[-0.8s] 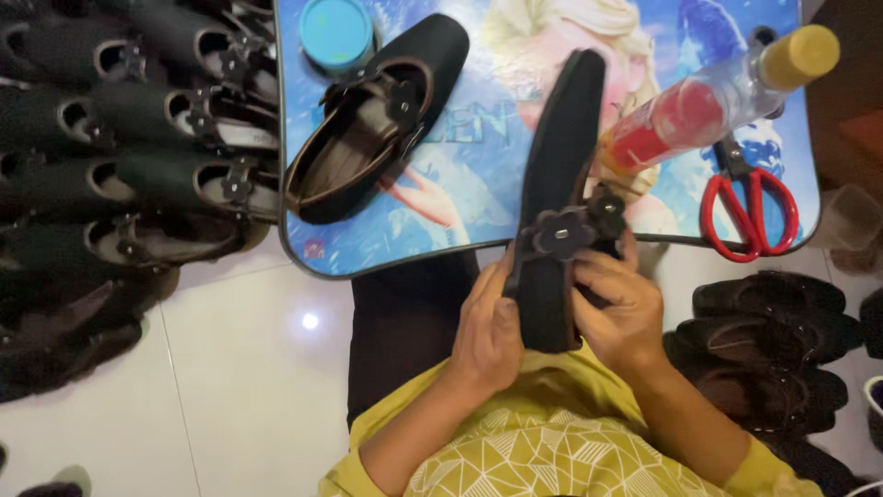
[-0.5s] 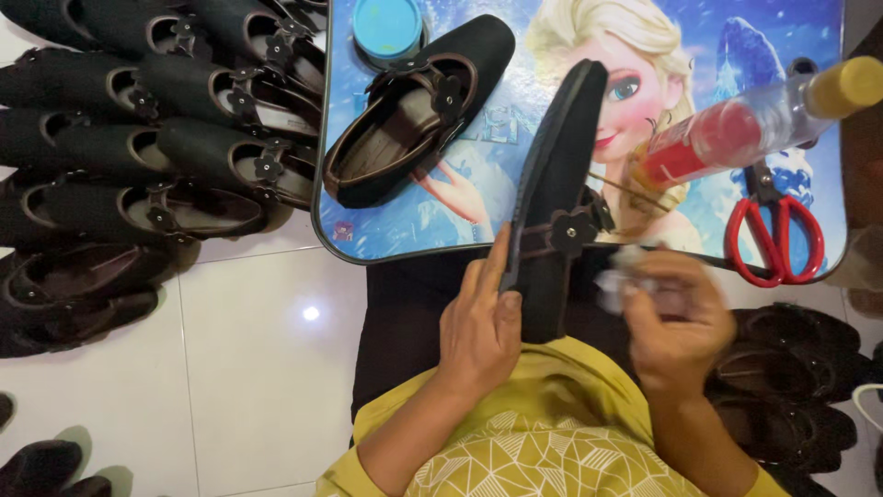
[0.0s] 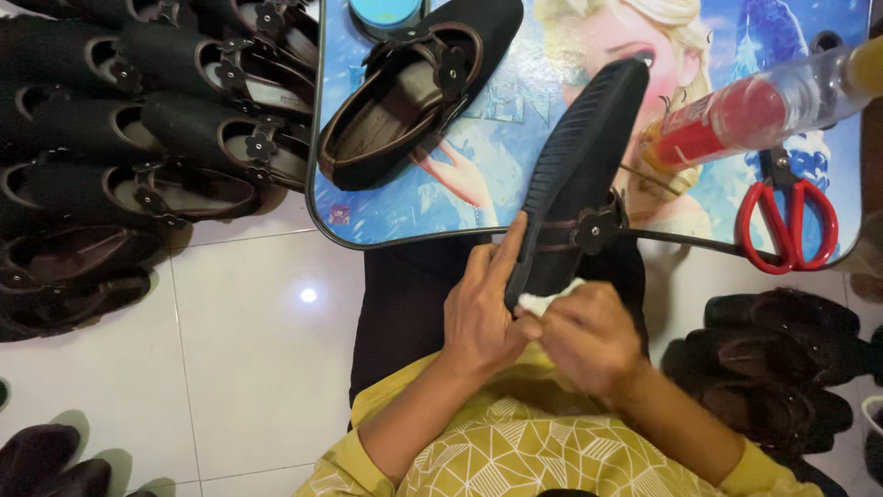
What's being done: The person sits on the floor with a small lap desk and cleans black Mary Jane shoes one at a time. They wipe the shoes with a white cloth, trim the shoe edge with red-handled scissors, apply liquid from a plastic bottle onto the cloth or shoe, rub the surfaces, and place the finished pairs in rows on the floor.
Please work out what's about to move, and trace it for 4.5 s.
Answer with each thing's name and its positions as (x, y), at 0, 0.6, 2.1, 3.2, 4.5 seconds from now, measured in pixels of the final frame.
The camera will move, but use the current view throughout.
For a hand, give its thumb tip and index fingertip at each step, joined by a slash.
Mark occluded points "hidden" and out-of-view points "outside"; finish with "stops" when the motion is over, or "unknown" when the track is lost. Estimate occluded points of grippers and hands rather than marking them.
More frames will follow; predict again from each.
black Mary Jane shoe with flower strap: (577, 186) (572, 196) (546, 191) (583, 215) (543, 298)
small white cloth: (544, 300) (652, 236) (640, 250) (672, 283) (644, 386)
left hand: (546, 326)/(509, 215) (532, 296)/(510, 214) (491, 267)/(502, 228) (530, 252)/(617, 285) (535, 307)/(543, 201)
right hand: (547, 303)/(548, 296) (645, 251)/(654, 239) (648, 240)/(659, 215) (669, 296)/(691, 277) (641, 361)/(627, 353)

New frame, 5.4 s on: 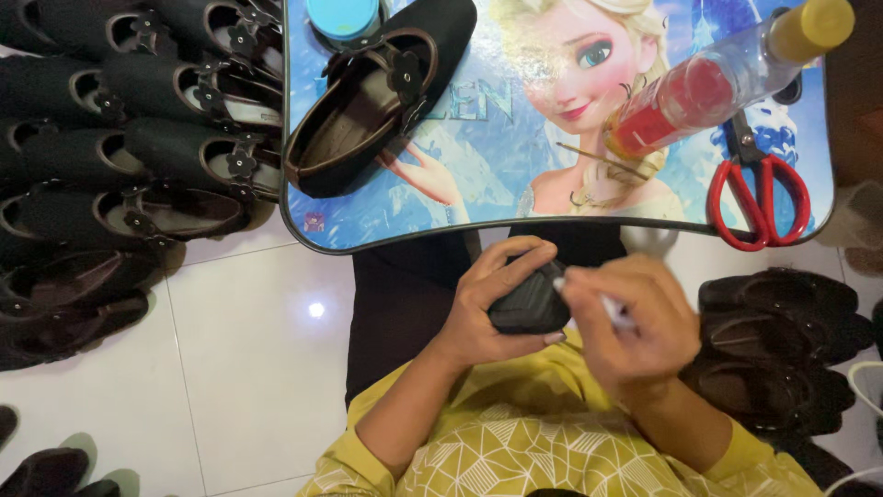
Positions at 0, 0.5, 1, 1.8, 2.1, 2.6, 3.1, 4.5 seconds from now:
black Mary Jane shoe with flower strap: (528, 301) (532, 299) (529, 312) (522, 340) (518, 335) (520, 337) (608, 376) outside
small white cloth: (602, 302) (599, 320) (610, 290) (572, 238) (589, 324) (632, 439) (615, 447) outside
left hand: (552, 337)/(549, 250) (557, 336)/(554, 250) (525, 341)/(536, 248) (490, 234)/(545, 242) (485, 232)/(541, 245) (488, 235)/(540, 247) (617, 273)/(623, 280) (615, 279)/(588, 252)
right hand: (573, 292)/(579, 285) (571, 306)/(575, 300) (636, 243)/(621, 248) (554, 245)/(558, 229) (571, 324)/(576, 304) (611, 446)/(603, 427) (602, 455)/(603, 438) outside

